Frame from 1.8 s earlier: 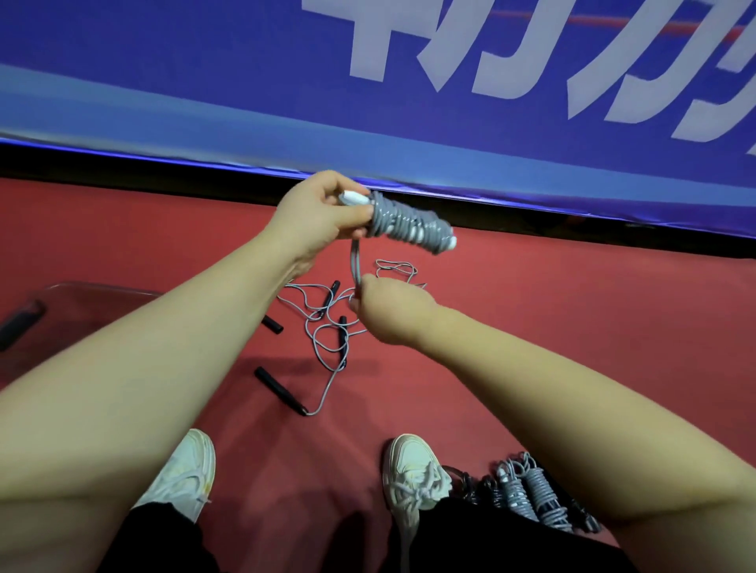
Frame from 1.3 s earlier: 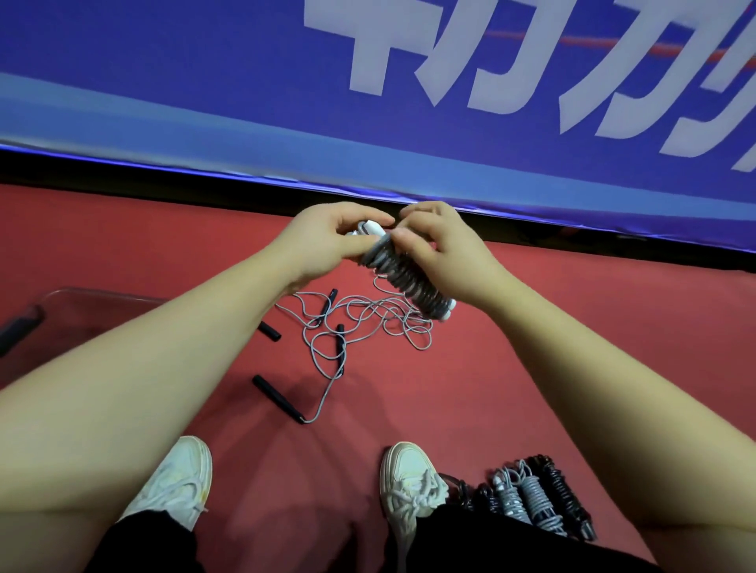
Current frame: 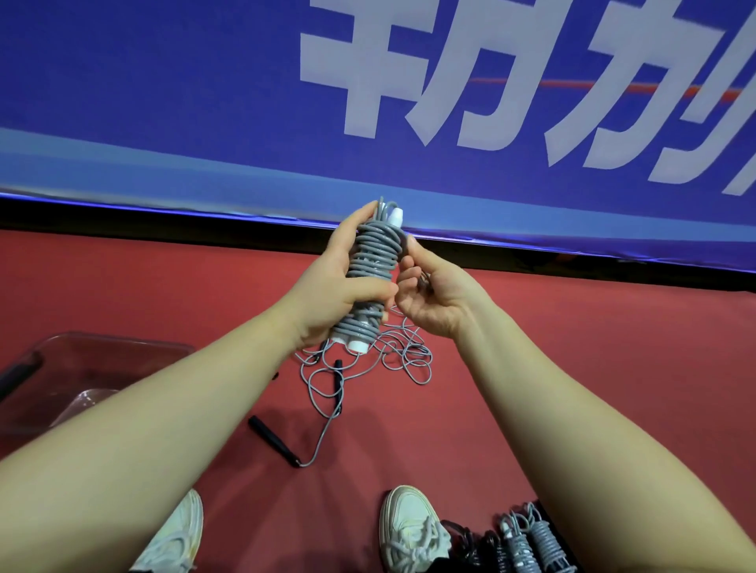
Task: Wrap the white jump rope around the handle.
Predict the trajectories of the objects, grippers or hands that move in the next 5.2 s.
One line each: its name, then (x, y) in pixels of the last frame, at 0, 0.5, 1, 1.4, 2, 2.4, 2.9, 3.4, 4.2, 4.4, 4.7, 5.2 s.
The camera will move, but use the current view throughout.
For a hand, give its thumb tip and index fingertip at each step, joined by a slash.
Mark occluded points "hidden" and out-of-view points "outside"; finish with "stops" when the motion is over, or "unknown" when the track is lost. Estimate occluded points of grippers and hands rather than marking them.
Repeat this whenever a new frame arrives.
jump rope with white handles: (369, 278) (359, 268) (353, 281) (350, 290) (360, 261) (378, 265) (374, 257) (384, 275) (371, 304) (361, 295) (343, 290) (365, 251)
left hand: (395, 298)/(387, 206) (395, 276)/(360, 169) (375, 269)/(368, 250) (370, 269)/(365, 252) (376, 261)/(371, 213) (390, 253)/(384, 208) (384, 272)/(389, 220) (394, 282)/(416, 227) (380, 311)/(405, 253) (368, 304)/(391, 249) (371, 279)/(383, 229) (379, 269)/(390, 231)
right hand: (401, 235)/(401, 254) (393, 233)/(399, 248) (387, 241)/(402, 258) (391, 234)/(394, 239) (404, 232)/(399, 223) (439, 196)/(428, 187) (408, 234)/(381, 231) (429, 248)/(412, 230) (416, 270)/(414, 223) (401, 261)/(387, 240) (387, 245)/(392, 242) (390, 253)/(402, 250)

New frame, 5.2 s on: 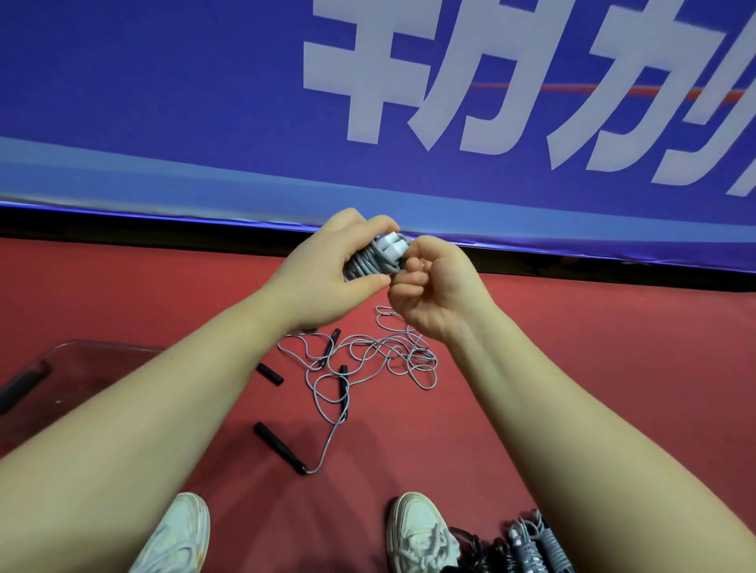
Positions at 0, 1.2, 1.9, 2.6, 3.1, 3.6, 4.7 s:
jump rope with white handles: (373, 259) (352, 297) (352, 295) (334, 309) (339, 320) (348, 318) (433, 361)
left hand: (388, 277)/(398, 238) (365, 244)/(384, 225) (370, 237)/(376, 220) (353, 247)/(348, 237) (354, 252)/(369, 254) (368, 299)/(378, 253) (439, 329)/(423, 288)
right hand: (398, 260)/(410, 257) (365, 236)/(376, 224) (368, 240)/(381, 235) (354, 252)/(359, 238) (370, 251)/(366, 248) (379, 256)/(383, 252) (425, 373)/(445, 347)

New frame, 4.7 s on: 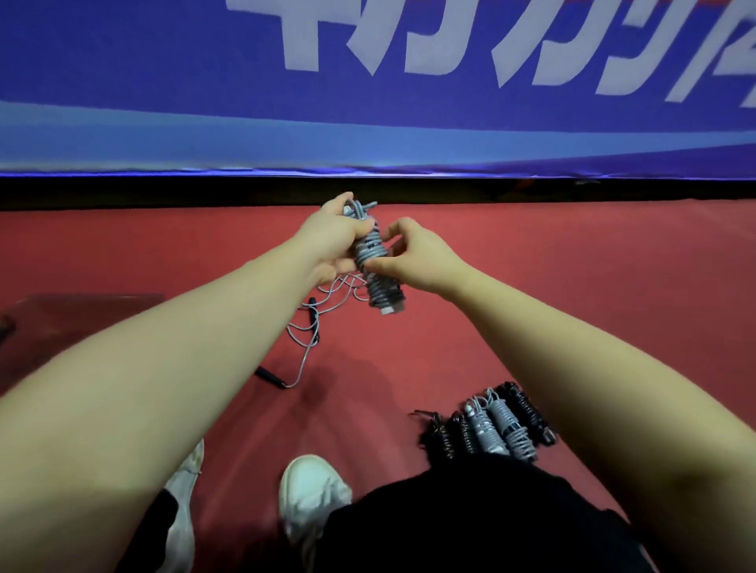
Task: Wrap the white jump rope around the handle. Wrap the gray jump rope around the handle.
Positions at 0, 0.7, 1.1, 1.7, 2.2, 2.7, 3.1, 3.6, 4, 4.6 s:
jump rope with white handles: (374, 258) (417, 447) (413, 442) stops
gray jump rope with black handles: (311, 325) (311, 325) (311, 325) (311, 325) (316, 331) (316, 376) (323, 373) (298, 279) (298, 86) (225, 151)
left hand: (373, 224)/(357, 191) (408, 429)/(413, 413) (372, 404)/(371, 404) (295, 343)/(292, 339) (310, 352)/(308, 349) (302, 385)/(302, 387) (318, 397)/(306, 384) (290, 291)/(290, 298) (306, 15)/(310, 43) (176, 173)/(181, 187)
right hand: (363, 263)/(382, 241) (408, 441)/(421, 424) (409, 413)/(410, 408) (347, 301)/(338, 284) (362, 354)/(366, 360) (345, 333)/(342, 335) (349, 370)/(350, 366) (311, 334)/(313, 305) (284, 211)/(279, 211) (376, 142)/(380, 158)

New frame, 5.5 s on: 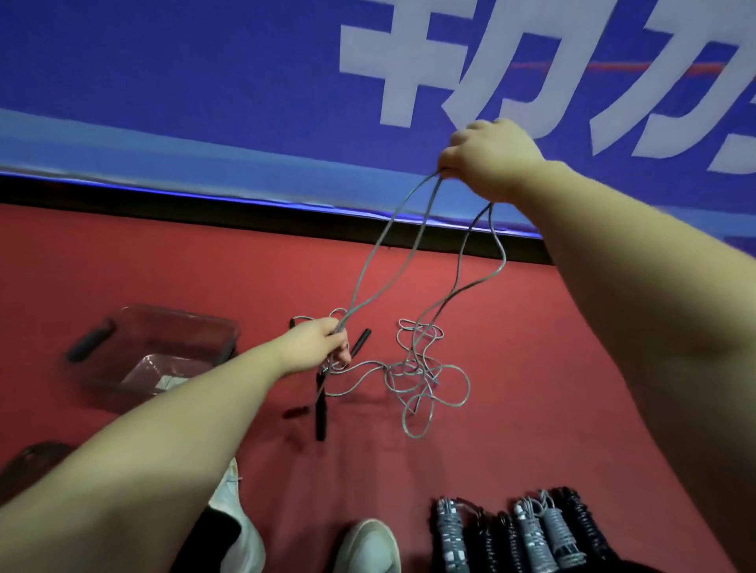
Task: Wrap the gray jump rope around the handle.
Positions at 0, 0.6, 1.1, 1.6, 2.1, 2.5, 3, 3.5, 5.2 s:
gray jump rope with black handles: (337, 343) (382, 357) (424, 385) (399, 336) (397, 304) (396, 255) (289, 188) (242, 266) (327, 380)
left hand: (342, 337)/(344, 350) (367, 273)/(386, 286) (332, 308)/(327, 269) (349, 329)/(352, 336) (354, 315)/(364, 292) (367, 278)/(366, 271) (324, 200)/(329, 206) (273, 269)/(271, 267) unknown
right hand: (446, 166)/(441, 160) (366, 343)/(352, 362) (386, 357)/(399, 370) (409, 356)/(416, 358) (381, 308)/(390, 322) (394, 190)/(399, 260) (324, 313)/(326, 328) (354, 340)/(363, 351) (356, 351)/(351, 342)

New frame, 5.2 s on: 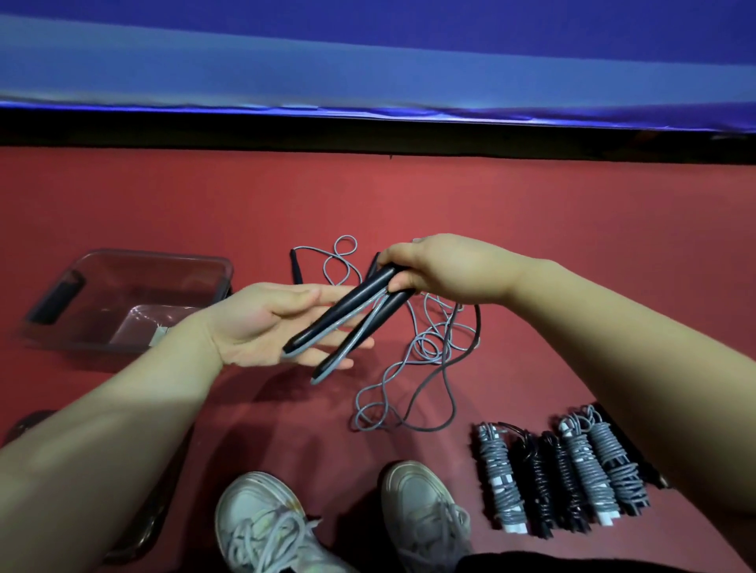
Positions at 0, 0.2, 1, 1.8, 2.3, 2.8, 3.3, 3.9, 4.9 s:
gray jump rope with black handles: (351, 320) (355, 327) (362, 321) (374, 353) (384, 295) (369, 308) (374, 271) (378, 234) (401, 310)
right hand: (384, 281)/(374, 270) (385, 286)/(373, 272) (430, 264)/(414, 267) (414, 276)/(411, 291) (407, 276)/(419, 294) (423, 248)/(400, 242) (422, 234)/(420, 254) (426, 244)/(408, 239) (437, 278)/(427, 267)

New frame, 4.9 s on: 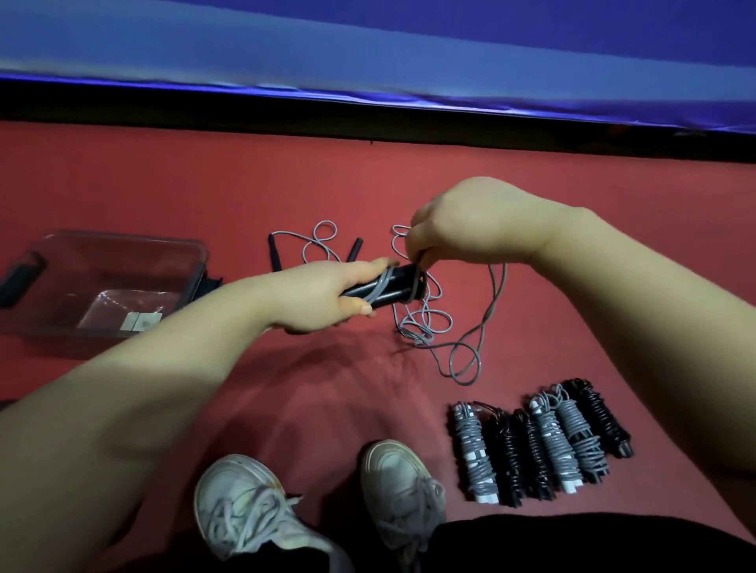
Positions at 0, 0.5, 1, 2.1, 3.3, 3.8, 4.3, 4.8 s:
gray jump rope with black handles: (380, 289) (384, 311) (363, 256) (353, 202) (369, 234) (375, 287) (386, 316) (389, 304)
right hand: (415, 258)/(406, 248) (379, 279)/(382, 276) (379, 227)/(389, 244) (383, 196)/(375, 212) (401, 197)/(426, 224) (395, 247)/(359, 224) (392, 268)/(427, 276) (399, 265)/(411, 274)

